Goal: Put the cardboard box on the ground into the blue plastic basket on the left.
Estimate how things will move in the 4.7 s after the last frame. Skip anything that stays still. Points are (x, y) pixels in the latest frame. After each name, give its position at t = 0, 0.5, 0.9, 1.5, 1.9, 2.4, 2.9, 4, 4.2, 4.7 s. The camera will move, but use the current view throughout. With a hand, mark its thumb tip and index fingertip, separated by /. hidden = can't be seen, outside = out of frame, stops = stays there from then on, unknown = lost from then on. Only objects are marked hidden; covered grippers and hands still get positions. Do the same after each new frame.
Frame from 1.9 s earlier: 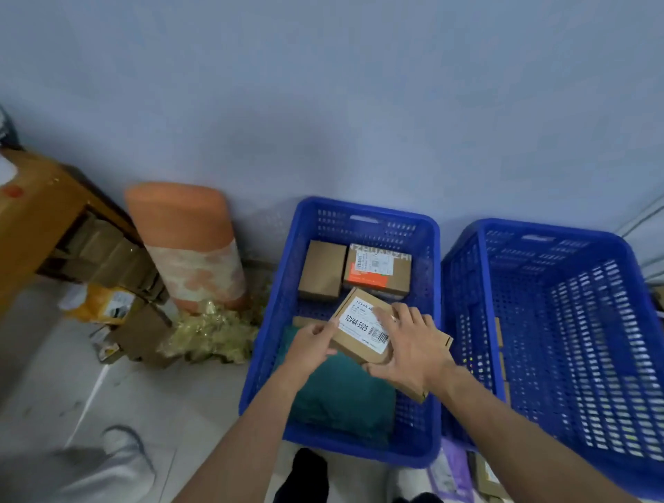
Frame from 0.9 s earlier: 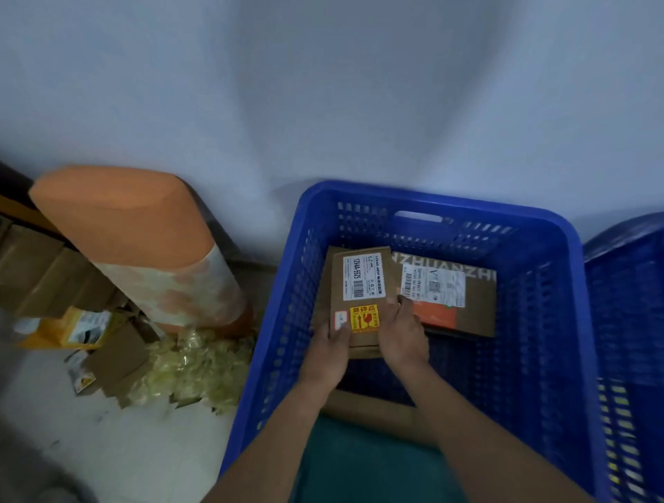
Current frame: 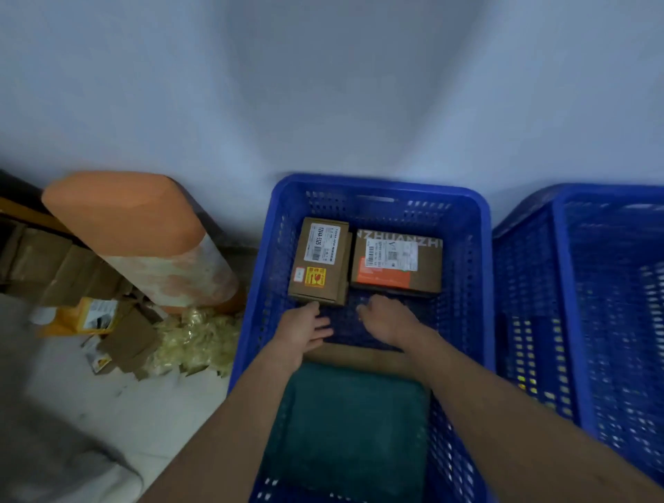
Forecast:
flat cardboard box with large white shipping label: (553, 487) (553, 487) (553, 487) (553, 487) (553, 487) (553, 487) (553, 487) outside outside outside
left hand: (318, 304)/(323, 314) (433, 375)/(441, 388) outside outside outside outside outside outside outside outside
right hand: (358, 304)/(367, 317) (493, 384)/(511, 416) outside outside outside outside outside outside outside outside

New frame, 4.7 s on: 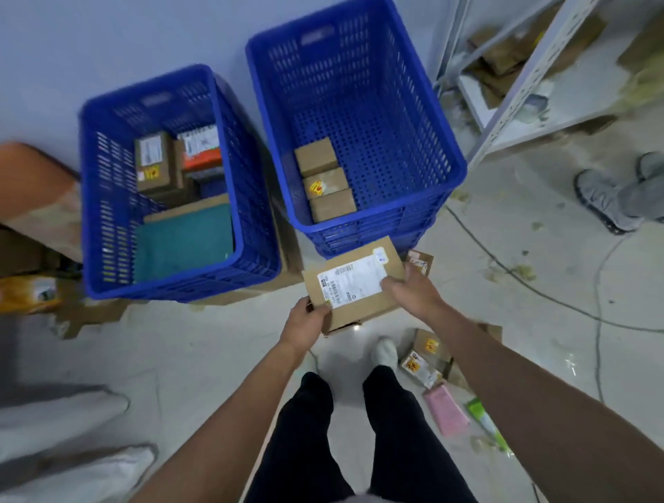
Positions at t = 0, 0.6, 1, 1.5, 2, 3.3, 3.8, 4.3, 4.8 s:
flat cardboard box with large white shipping label: (355, 283) (208, 245) (127, 214) (130, 158) (183, 157) (215, 180) stops
left hand: (329, 305)/(327, 297) (152, 276)/(154, 263) (61, 237)/(69, 229) (75, 165)/(78, 165) (142, 154)/(149, 152) (191, 181)/(198, 183) (134, 167)/(149, 183) (143, 231)/(157, 232) (189, 296)/(197, 304)
right hand: (385, 281)/(389, 271) (219, 242)/(249, 235) (133, 211)/(164, 198) (141, 152)/(168, 133) (190, 158)/(217, 147) (224, 189)/(235, 189) (193, 193)/(216, 196) (219, 234)/(243, 234) (296, 328)/(325, 317)

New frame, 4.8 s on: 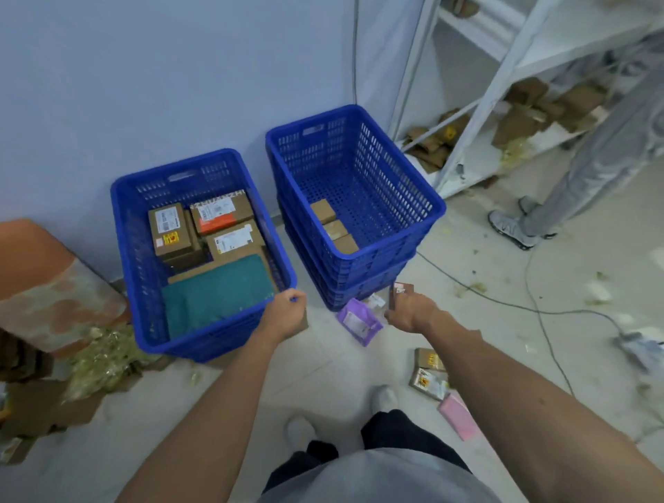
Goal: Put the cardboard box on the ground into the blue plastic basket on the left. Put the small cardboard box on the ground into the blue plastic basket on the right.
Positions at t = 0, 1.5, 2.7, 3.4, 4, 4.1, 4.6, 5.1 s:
small box with white label, yellow sticker and black writing: (428, 383) (431, 381) (461, 350) (497, 292) (458, 223) (445, 209) (404, 189) (385, 194)
left hand: (304, 298)/(310, 304) (411, 360)/(412, 362) (420, 348)/(420, 345) (435, 281)/(431, 278) (386, 232)/(381, 226) (369, 223)/(366, 217) (335, 200)/(338, 200) (349, 212)/(351, 210)
right hand: (387, 309)/(398, 302) (439, 396)/(437, 374) (465, 363)/(462, 335) (501, 314)/(502, 275) (470, 249)/(458, 197) (456, 235)/(444, 182) (407, 204)/(403, 167) (393, 207)/(382, 178)

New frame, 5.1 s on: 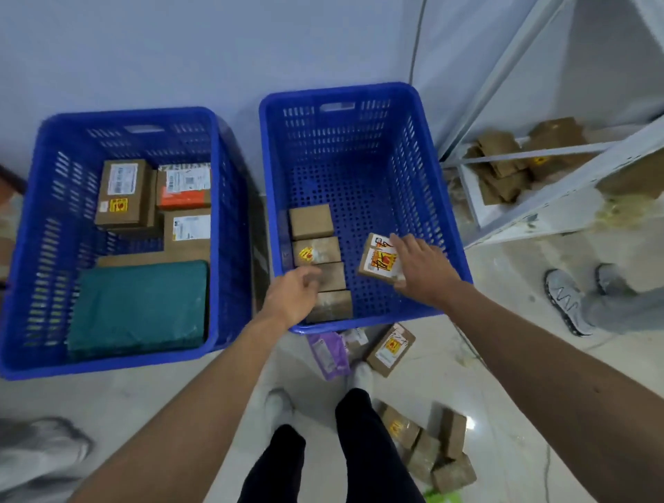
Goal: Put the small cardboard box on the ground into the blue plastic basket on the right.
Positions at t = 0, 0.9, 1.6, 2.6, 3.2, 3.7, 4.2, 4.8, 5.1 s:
small box with white label, yellow sticker and black writing: (388, 259) (383, 294) (389, 295) stops
small brown box with yellow sticker: (398, 426) (398, 426) (398, 426) (398, 426) (398, 426) (398, 426) (396, 429) outside outside
left hand: (312, 282)/(322, 273) (342, 284)/(347, 280) (333, 277)/(338, 276) (299, 404)/(314, 400) (351, 499)/(359, 494) (360, 442)/(363, 440) (357, 401)/(361, 402) (359, 453)/(367, 451) outside
right hand: (391, 286)/(394, 233) (387, 304)/(376, 273) (398, 301)/(402, 295) (434, 495)/(449, 477) outside (411, 488)/(414, 460) (391, 439)/(398, 410) outside/(421, 484) outside

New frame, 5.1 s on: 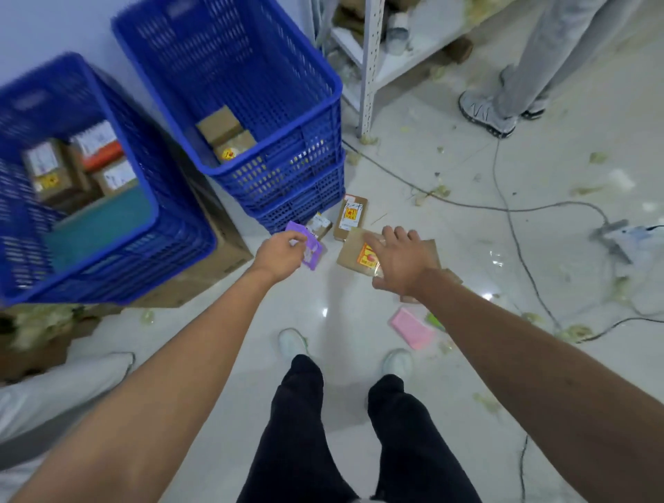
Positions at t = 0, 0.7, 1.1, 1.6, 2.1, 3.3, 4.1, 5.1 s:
small brown box with yellow sticker: (382, 256) (264, 112) (270, 68) (276, 38) (265, 72) (295, 143) (293, 136) (293, 136)
left hand: (300, 246)/(310, 245) (154, 124)/(175, 128) (182, 88)/(200, 91) (207, 85)/(220, 82) (207, 88)/(217, 88) (247, 138)/(253, 142) (218, 117)/(230, 112) (341, 187)/(352, 186)
right hand: (375, 281)/(370, 238) (265, 153)/(248, 63) (279, 100)/(252, 23) (290, 58)/(260, 6) (275, 88)/(252, 46) (303, 142)/(286, 133) (287, 109)/(287, 99) (439, 239)/(448, 230)

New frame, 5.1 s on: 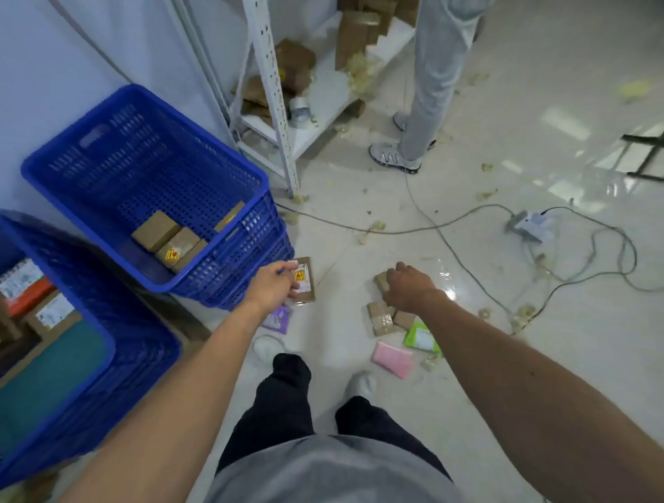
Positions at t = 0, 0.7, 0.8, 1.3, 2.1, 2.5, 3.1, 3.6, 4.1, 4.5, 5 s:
small plain brown box with clear tape: (382, 317) (382, 317) (382, 317) (378, 313) (378, 295) (360, 267) (257, 218) (178, 166) (176, 172) (197, 195) (211, 209)
left hand: (289, 276)/(298, 271) (345, 309)/(353, 309) (348, 312)/(355, 313) (350, 306)/(355, 306) (334, 279)/(341, 281) (297, 263)/(303, 266) (172, 241)/(185, 239) (112, 214)/(126, 204) (134, 218)/(141, 212) (170, 220)/(176, 214) (185, 230)/(190, 225)
right hand: (386, 291)/(391, 279) (402, 340)/(408, 327) (395, 338)/(401, 326) (375, 324)/(384, 307) (373, 311)/(386, 281) (360, 290)/(365, 248) (251, 239)/(253, 195) (188, 188)/(171, 147) (192, 185)/(160, 158) (208, 202)/(185, 183) (220, 208)/(201, 200)

